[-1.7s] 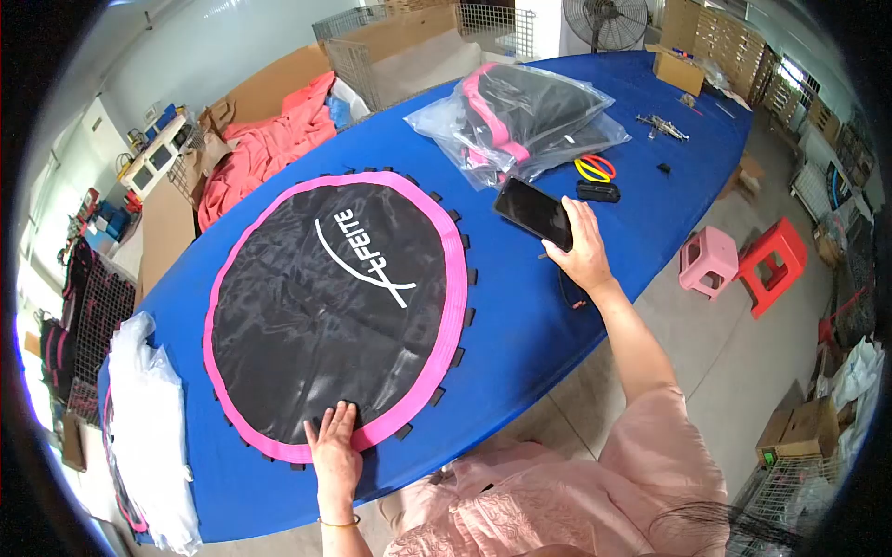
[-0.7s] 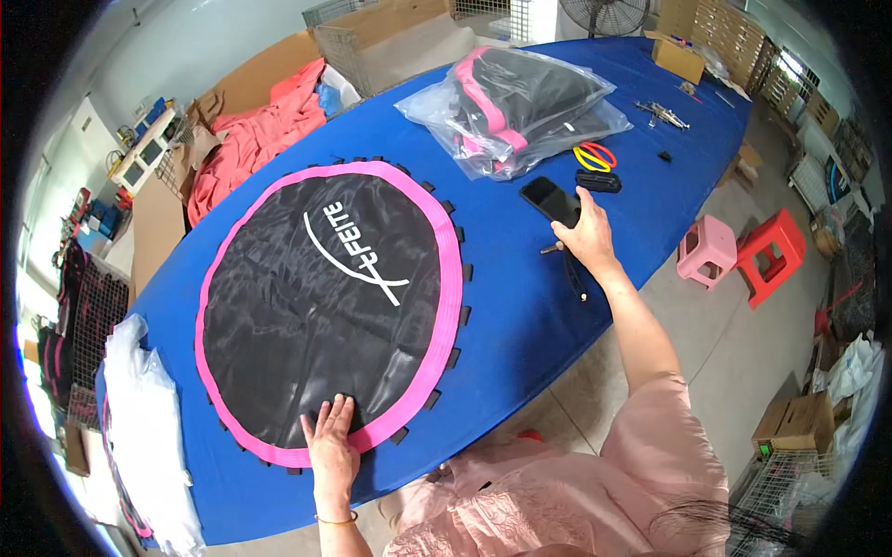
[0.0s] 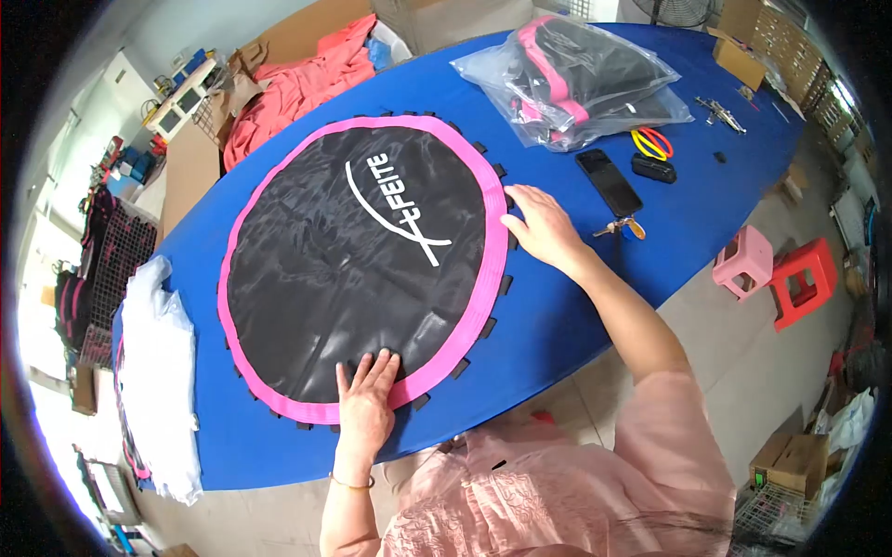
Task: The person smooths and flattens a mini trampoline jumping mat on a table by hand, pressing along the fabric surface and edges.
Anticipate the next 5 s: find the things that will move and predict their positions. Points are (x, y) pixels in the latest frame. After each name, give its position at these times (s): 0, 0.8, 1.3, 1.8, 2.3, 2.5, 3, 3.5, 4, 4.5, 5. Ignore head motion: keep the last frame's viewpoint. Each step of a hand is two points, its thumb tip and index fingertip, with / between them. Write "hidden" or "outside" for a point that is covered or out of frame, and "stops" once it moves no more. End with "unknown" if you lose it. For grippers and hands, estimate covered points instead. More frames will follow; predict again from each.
left hand: (379, 395)/(396, 355) (415, 358)/(433, 320) (459, 309)/(477, 273) (469, 284)/(482, 254) (337, 333)/(348, 292) (339, 312)/(348, 272) (362, 310)/(370, 271) (351, 324)/(360, 281) (343, 322)/(349, 279) (349, 307)/(357, 266) (352, 293)/(360, 255)
right hand: (507, 216)/(511, 187) (480, 221)/(492, 223) (480, 216)/(494, 220) stops

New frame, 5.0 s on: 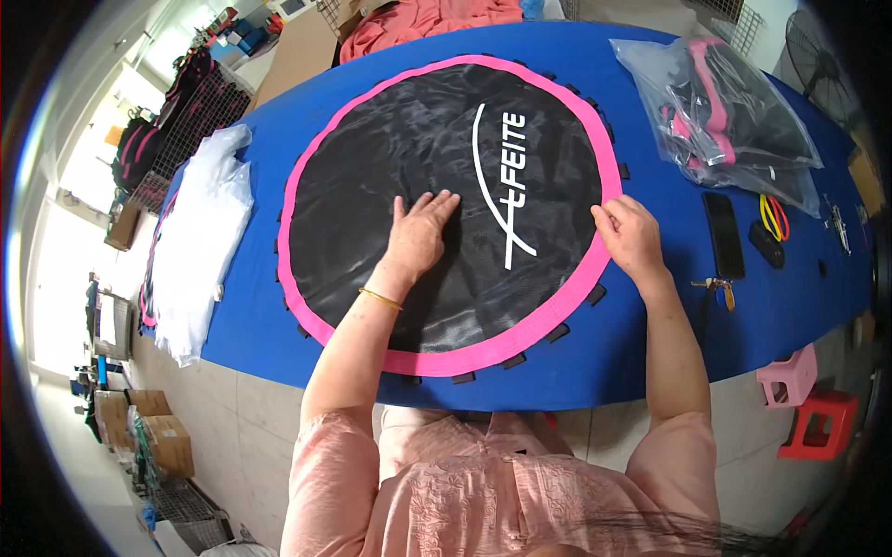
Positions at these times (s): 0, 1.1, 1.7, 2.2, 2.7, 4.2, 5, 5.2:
left hand: (431, 230)/(454, 195) (343, 215)/(361, 182) (400, 251)/(426, 214) (384, 193)/(404, 160) (379, 189)/(399, 157) (375, 235)/(393, 195) (412, 256)/(442, 218) (422, 231)/(447, 195)

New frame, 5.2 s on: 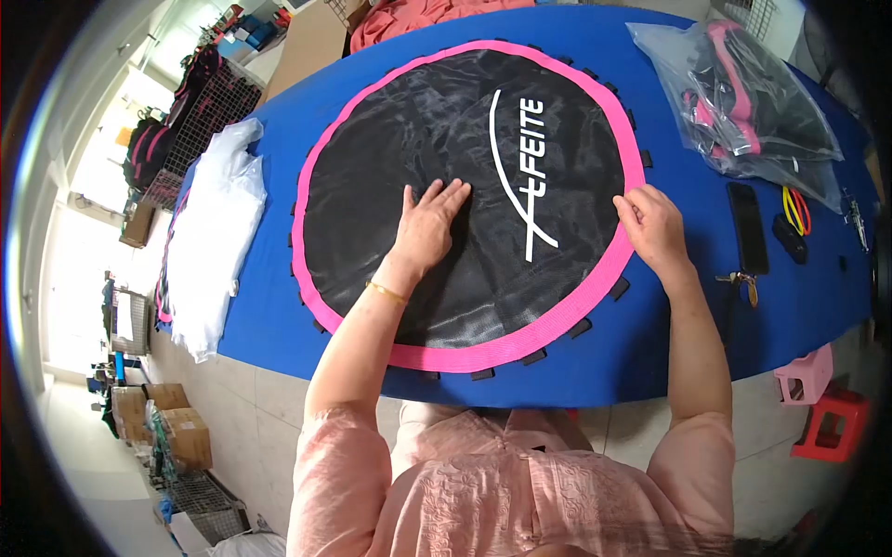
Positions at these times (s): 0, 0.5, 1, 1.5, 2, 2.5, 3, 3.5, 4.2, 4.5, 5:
left hand: (440, 222)/(465, 185) (447, 290)/(479, 253) (471, 335)/(491, 311) (517, 533)/(529, 527) (464, 396)/(467, 348) (350, 330)/(338, 319) (367, 334)/(353, 311) (426, 350)/(411, 319) (426, 350)/(412, 319) (425, 350)/(411, 319) (394, 348)/(374, 324)
right hand: (619, 198)/(634, 210) (619, 197)/(634, 208) (621, 198)/(634, 207) (623, 196)/(633, 204) (622, 195)/(630, 202) (618, 202)/(626, 203) (510, 281)/(508, 275) (455, 319)/(430, 301) (466, 319)/(441, 290) (455, 346)/(431, 318) (458, 342)/(427, 317)

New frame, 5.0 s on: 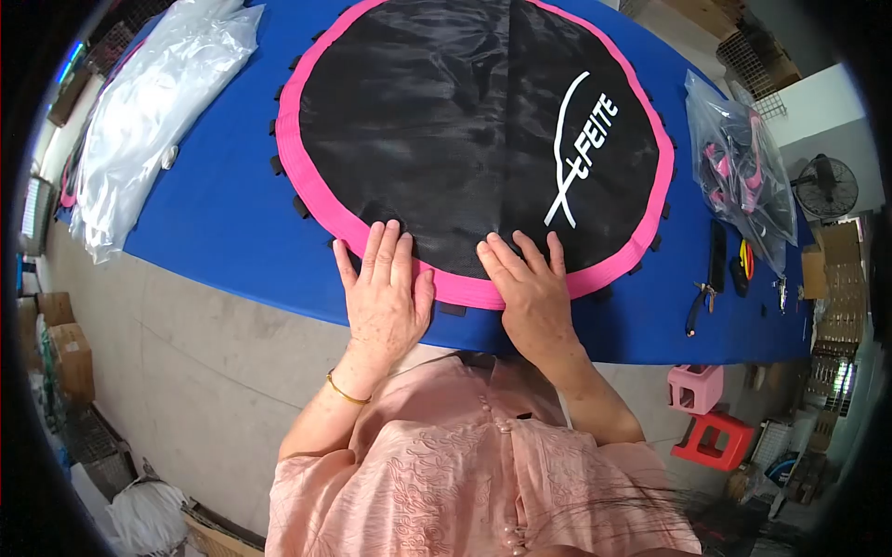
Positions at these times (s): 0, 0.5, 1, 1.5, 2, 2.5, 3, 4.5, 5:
right hand: (511, 279)/(482, 243) (443, 270)/(425, 237) (439, 273)/(422, 237) (564, 266)/(552, 232) (609, 254)/(604, 217) (581, 215)/(574, 178) (524, 177)/(512, 139) (482, 150)/(475, 116) (507, 176)/(498, 143)

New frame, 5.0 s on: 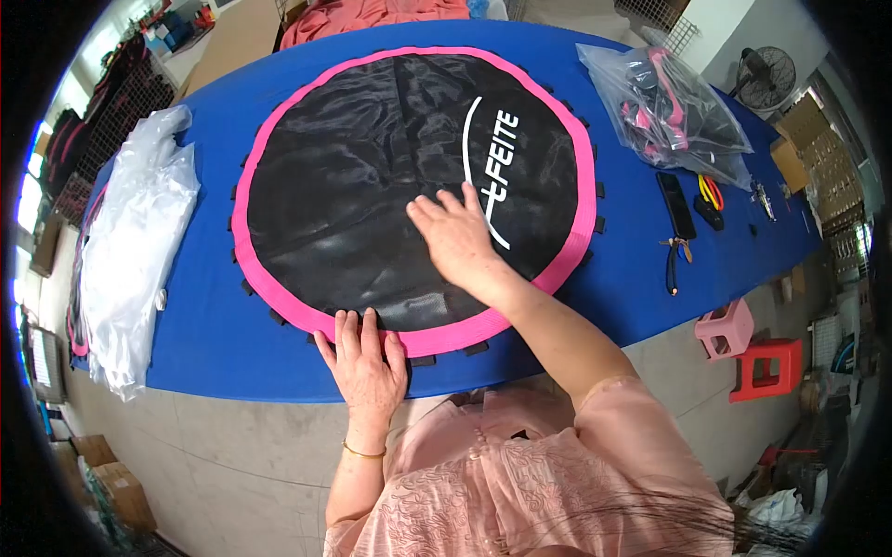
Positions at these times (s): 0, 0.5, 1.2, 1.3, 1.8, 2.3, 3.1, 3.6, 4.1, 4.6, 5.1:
right hand: (433, 229)/(414, 203) (542, 191)/(526, 164) (557, 158)/(548, 137) (557, 154)/(549, 134) (537, 185)/(519, 158) (568, 231)/(543, 200) (455, 206)/(432, 180) (449, 240)/(424, 214) (468, 225)/(446, 199) (570, 196)/(551, 171) (549, 221)/(528, 191)

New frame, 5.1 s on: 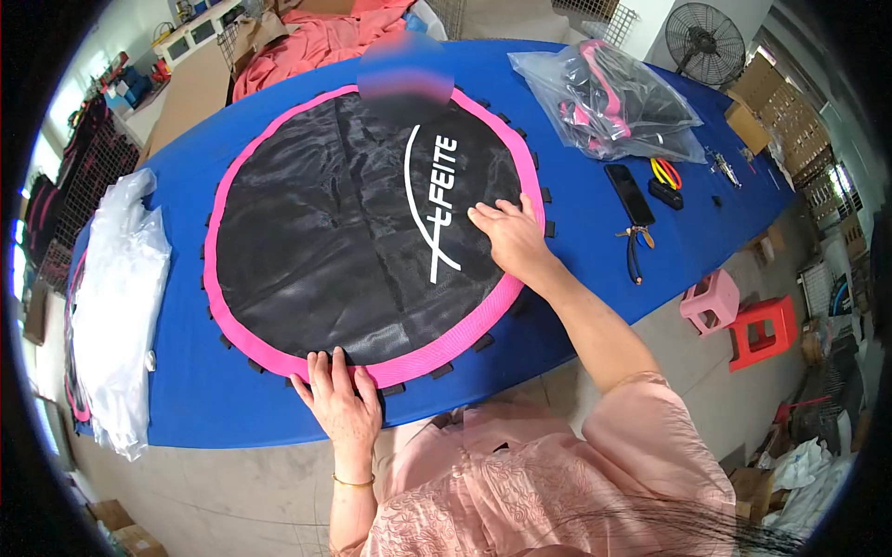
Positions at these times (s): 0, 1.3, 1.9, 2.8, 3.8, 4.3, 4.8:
left hand: (359, 370)/(335, 351) (330, 361)/(298, 342) (331, 362)/(299, 343) unknown
right hand: (499, 235)/(473, 210) (429, 325)/(392, 317) (415, 333)/(374, 325) (500, 240)/(458, 227) (523, 243)/(479, 232) (525, 249)/(478, 236) (501, 242)/(455, 231)

